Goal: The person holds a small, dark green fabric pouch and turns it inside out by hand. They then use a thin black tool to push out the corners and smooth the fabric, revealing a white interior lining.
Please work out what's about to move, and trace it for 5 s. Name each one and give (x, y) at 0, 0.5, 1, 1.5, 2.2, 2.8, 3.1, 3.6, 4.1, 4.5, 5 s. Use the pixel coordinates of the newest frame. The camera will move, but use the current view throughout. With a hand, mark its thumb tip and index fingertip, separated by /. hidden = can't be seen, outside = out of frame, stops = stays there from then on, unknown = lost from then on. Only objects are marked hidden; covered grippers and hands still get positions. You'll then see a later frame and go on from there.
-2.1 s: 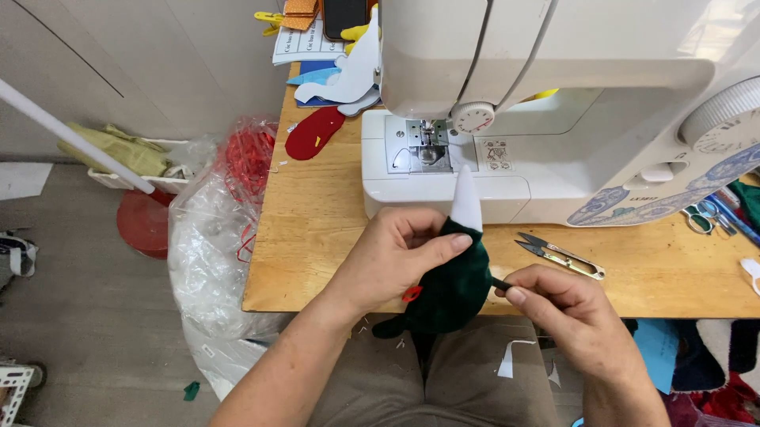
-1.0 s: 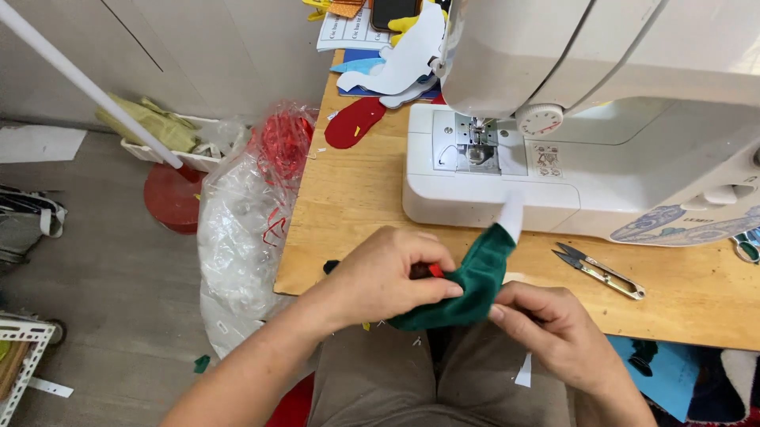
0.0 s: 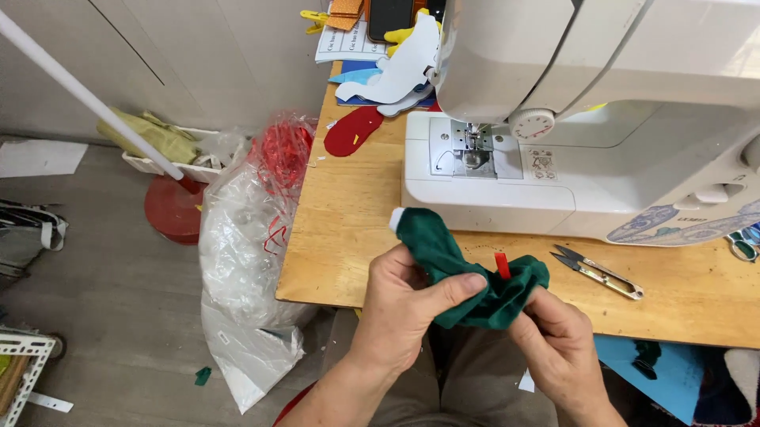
dark green fabric pouch: (475, 287) (476, 279) (489, 290) (490, 293) (489, 294) (491, 300) (494, 294) (502, 302) (510, 295) (512, 301) (503, 299)
left hand: (479, 280)/(457, 273) (454, 247)/(447, 253) (463, 246)/(464, 248) (483, 252)/(478, 261) (467, 254)/(468, 260) (466, 265)/(468, 264) (458, 258)/(467, 249) (499, 270)/(503, 274) (515, 284)/(507, 244) (512, 280)/(515, 269) (491, 269)/(501, 261)
right hand: (506, 311)/(496, 313) (512, 309)/(496, 290) (513, 310)/(497, 287) (511, 312)/(495, 284) (519, 319)/(507, 288) (515, 320)/(507, 280) (510, 314)/(502, 281) (521, 320)/(513, 277) (524, 313)/(513, 268) (523, 316)/(524, 264) (519, 308)/(497, 277)

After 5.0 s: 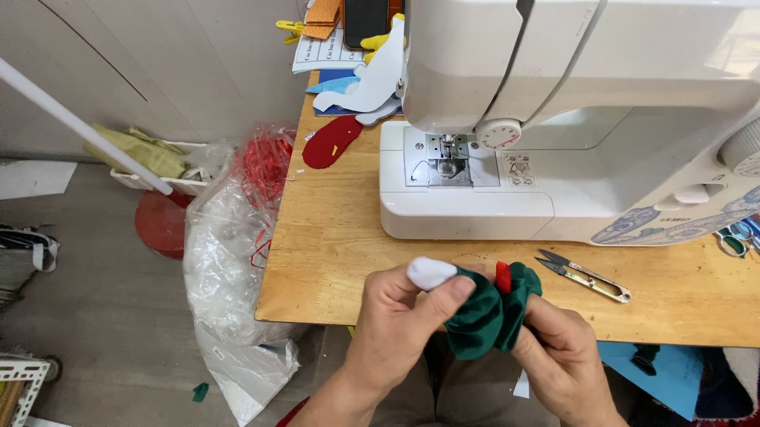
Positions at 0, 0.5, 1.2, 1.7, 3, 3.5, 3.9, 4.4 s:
dark green fabric pouch: (484, 313) (487, 313) (472, 301) (479, 302) (435, 309) (437, 293) (466, 301) (463, 308)
left hand: (468, 285)/(479, 275) (473, 291)/(482, 279) (434, 257)/(464, 264) (452, 263)/(468, 270) (396, 245)/(410, 236) (418, 293)/(409, 245) (462, 321)/(454, 293) (449, 289)/(451, 276)
right hand: (503, 321)/(480, 289) (504, 321)/(485, 293) (491, 319)/(475, 279) (499, 315)/(476, 288) (485, 321)/(478, 335) (493, 329)/(479, 332) (507, 322)/(503, 342) (494, 325)/(481, 323)

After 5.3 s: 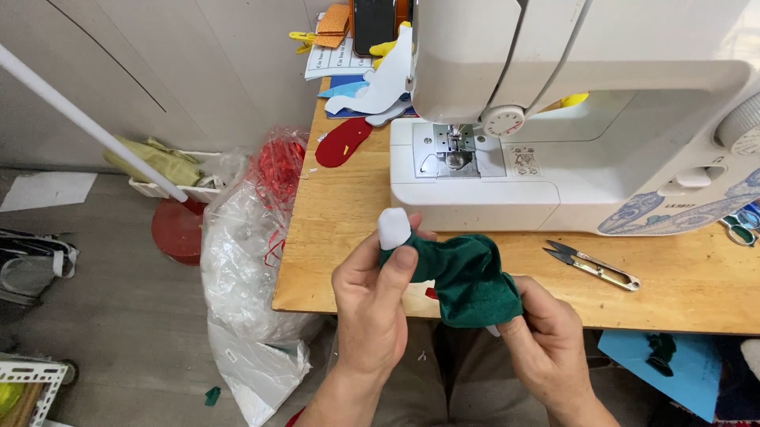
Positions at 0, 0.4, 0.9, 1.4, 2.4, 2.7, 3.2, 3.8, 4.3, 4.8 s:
dark green fabric pouch: (465, 278) (471, 273) (499, 260) (481, 266) (475, 295) (466, 296) (473, 300) (474, 304) (463, 288) (483, 310)
left hand: (408, 250)/(413, 219) (445, 256)/(431, 236) (460, 282)/(448, 283) (456, 250)/(436, 247) (463, 268)/(451, 268) (467, 285)/(454, 248) (456, 286)/(444, 262) (482, 293)/(461, 282) (458, 267)/(451, 260) (498, 291)/(475, 296)
right hand: (498, 302)/(483, 302) (500, 300)/(486, 310) (528, 283)/(513, 273) (511, 294)/(496, 280) (521, 310)/(504, 301) (513, 312)/(500, 305) (525, 321)/(517, 310) (514, 324)/(502, 316) (531, 313)/(524, 310) (528, 323)/(508, 309)

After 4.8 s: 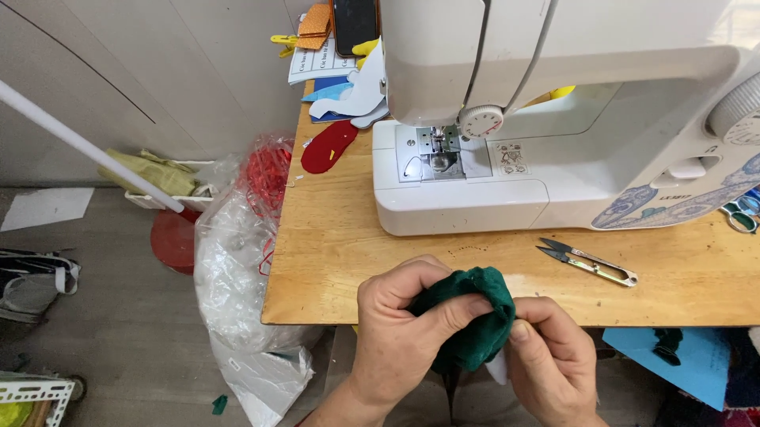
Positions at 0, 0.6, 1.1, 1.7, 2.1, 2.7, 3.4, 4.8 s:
dark green fabric pouch: (471, 320) (474, 325) (461, 314) (462, 304) (474, 316) (469, 309) (466, 311) (460, 313)
left hand: (487, 300)/(463, 306) (485, 300)/(450, 315) (463, 286)/(456, 276) (452, 273)/(450, 262) (472, 289)/(467, 281) (449, 277)/(446, 273) (447, 283)/(441, 282) (473, 288)/(462, 274)
right hand: (523, 328)/(502, 314) (516, 328)/(496, 322) (519, 326)/(510, 322) (526, 316)/(512, 317) (510, 330)/(491, 325) (519, 324)/(503, 319) (526, 326)/(512, 327) (511, 332)/(503, 323)

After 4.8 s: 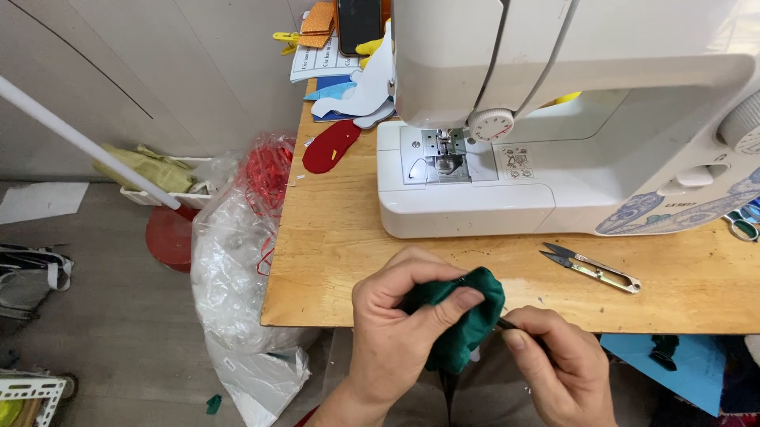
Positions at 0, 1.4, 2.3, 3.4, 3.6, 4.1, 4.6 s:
dark green fabric pouch: (463, 318) (467, 308) (477, 307) (493, 327) (493, 326) (478, 311) (472, 299)
thin black tool: (509, 327) (524, 313) (519, 320) (549, 335) (545, 332) hidden hidden
left hand: (476, 293)/(466, 278) (452, 278)/(450, 259) (468, 291)/(461, 278) (494, 319)/(478, 295) (500, 320)/(486, 295) (474, 281)/(461, 285) (465, 268)/(463, 263)
right hand: (512, 337)/(504, 328) (536, 325)/(525, 327) (525, 327)/(506, 317) (551, 342)/(542, 325) (540, 340)/(526, 328) (525, 327)/(505, 318) (518, 320)/(504, 313)

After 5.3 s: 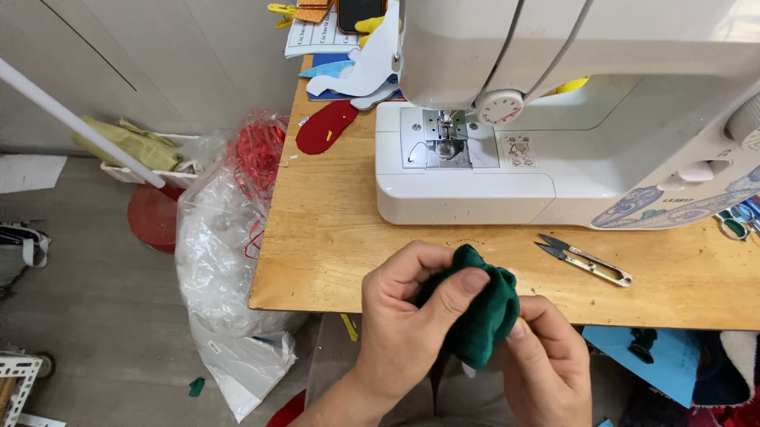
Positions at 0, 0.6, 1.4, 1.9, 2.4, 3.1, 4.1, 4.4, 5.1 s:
dark green fabric pouch: (481, 311) (478, 308) (477, 301) (485, 299) (482, 301) (496, 289) (485, 285) (493, 292) (483, 291)
left hand: (477, 275)/(470, 272) (492, 273)/(475, 290) (481, 260)/(470, 265) (489, 256)/(484, 259) (490, 259)/(477, 270) (487, 256)/(483, 244) (472, 244)/(468, 244) (487, 251)/(479, 261) (488, 266)/(480, 240)
right hand: (515, 323)/(494, 314) (502, 319)/(483, 313) (504, 320)/(484, 317) (508, 315)/(493, 312) (511, 316)/(493, 309) (528, 307)/(508, 303) (517, 306)/(501, 303) (523, 307)/(505, 308) (529, 316)/(513, 309)

